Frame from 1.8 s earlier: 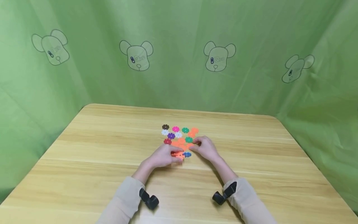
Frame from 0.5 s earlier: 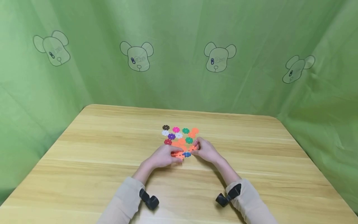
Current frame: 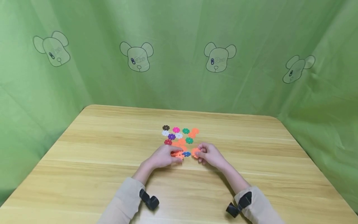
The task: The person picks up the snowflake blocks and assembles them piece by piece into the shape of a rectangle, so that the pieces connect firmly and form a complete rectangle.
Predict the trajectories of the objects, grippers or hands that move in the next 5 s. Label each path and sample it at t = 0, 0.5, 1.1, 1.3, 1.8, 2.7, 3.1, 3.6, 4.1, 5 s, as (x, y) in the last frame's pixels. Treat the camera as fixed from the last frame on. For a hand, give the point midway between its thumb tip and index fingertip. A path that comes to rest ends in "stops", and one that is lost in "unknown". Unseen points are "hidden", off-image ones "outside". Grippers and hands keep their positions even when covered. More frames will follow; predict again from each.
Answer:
chain of interlocked snowflake blocks: (178, 154) (178, 154) (178, 154) (179, 154) (179, 153) (178, 152) (178, 151) (176, 156) (166, 166) (164, 166)
orange snowflake block: (195, 153) (194, 152) (194, 152) (194, 152) (193, 152) (191, 149) (190, 150) (186, 150) (183, 149) (177, 145)
left hand: (192, 155) (191, 154) (192, 153) (191, 153) (192, 155) (192, 151) (194, 150) (194, 149) (193, 148) (188, 144)
right hand: (204, 152) (202, 150) (201, 149) (202, 149) (201, 150) (201, 148) (200, 149) (196, 149) (194, 148) (203, 140)

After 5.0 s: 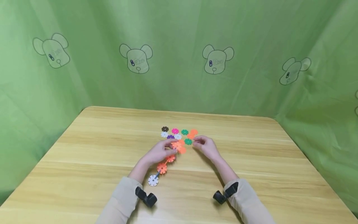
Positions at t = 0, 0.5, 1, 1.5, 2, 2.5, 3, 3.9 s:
chain of interlocked snowflake blocks: (163, 167) (163, 167) (164, 166) (170, 166) stops
green snowflake block: (188, 142) (188, 142) (190, 142) (188, 144) (185, 143) (184, 143) (184, 144) (181, 144)
right hand: (202, 141) (198, 141) (198, 142) (198, 144) (194, 143) (194, 144) stops

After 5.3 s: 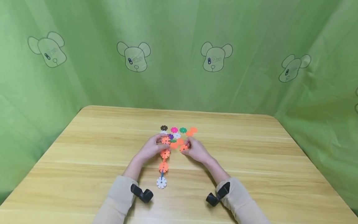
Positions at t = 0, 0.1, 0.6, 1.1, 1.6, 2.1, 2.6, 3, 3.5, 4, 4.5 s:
orange snowflake block: (183, 147) (184, 147) (185, 143) (182, 142) (180, 142) (179, 142) (179, 142) (179, 143) (177, 144) stops
right hand: (191, 148) (193, 147) (193, 142) (190, 140) (188, 141) (188, 141) (188, 141) (187, 142) (187, 141) (192, 138) (205, 133)

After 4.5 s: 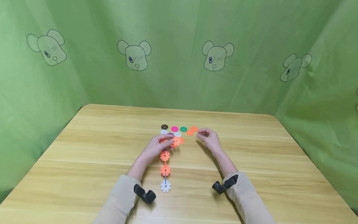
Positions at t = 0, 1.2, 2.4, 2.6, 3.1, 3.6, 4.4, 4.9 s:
orange snowflake block: (194, 129) (196, 129) (185, 140) (185, 140) (184, 142) (184, 144) (182, 145) (180, 143)
right hand: (206, 133) (204, 129) (195, 140) (194, 140) (193, 143) (193, 144) (191, 146) (197, 139)

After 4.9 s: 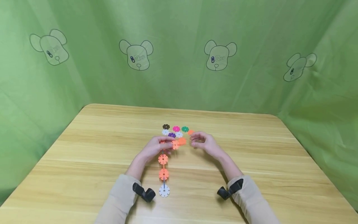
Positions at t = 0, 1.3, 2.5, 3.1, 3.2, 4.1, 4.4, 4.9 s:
orange snowflake block: (191, 132) (193, 132) (191, 141) stops

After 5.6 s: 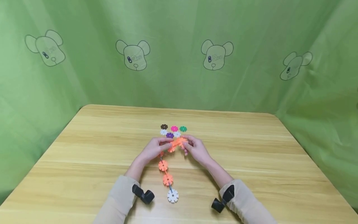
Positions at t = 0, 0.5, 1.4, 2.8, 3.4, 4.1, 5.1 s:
chain of interlocked snowflake blocks: (165, 172) (165, 174) (169, 164) (181, 168) (181, 170) (182, 171) (179, 170)
orange snowflake block: (161, 154) (158, 162) (156, 160) (167, 166) (168, 168) (169, 169) (165, 170)
green snowflake block: hidden hidden (157, 154) (168, 159) (169, 160) (169, 162) (165, 164)
orange snowflake block: (172, 147) (169, 154) (159, 147) (169, 152) (170, 153) (170, 155) (165, 156)
orange snowflake block: (182, 142) (178, 144) (160, 135) (169, 138) (171, 141) (172, 143) (165, 143)
orange snowflake block: (180, 140) (180, 140) (180, 140) (179, 139) (178, 141) (179, 142) (173, 144)
left hand: (182, 142) (185, 144) (170, 134) (180, 138) (181, 139) (181, 141) (177, 142)

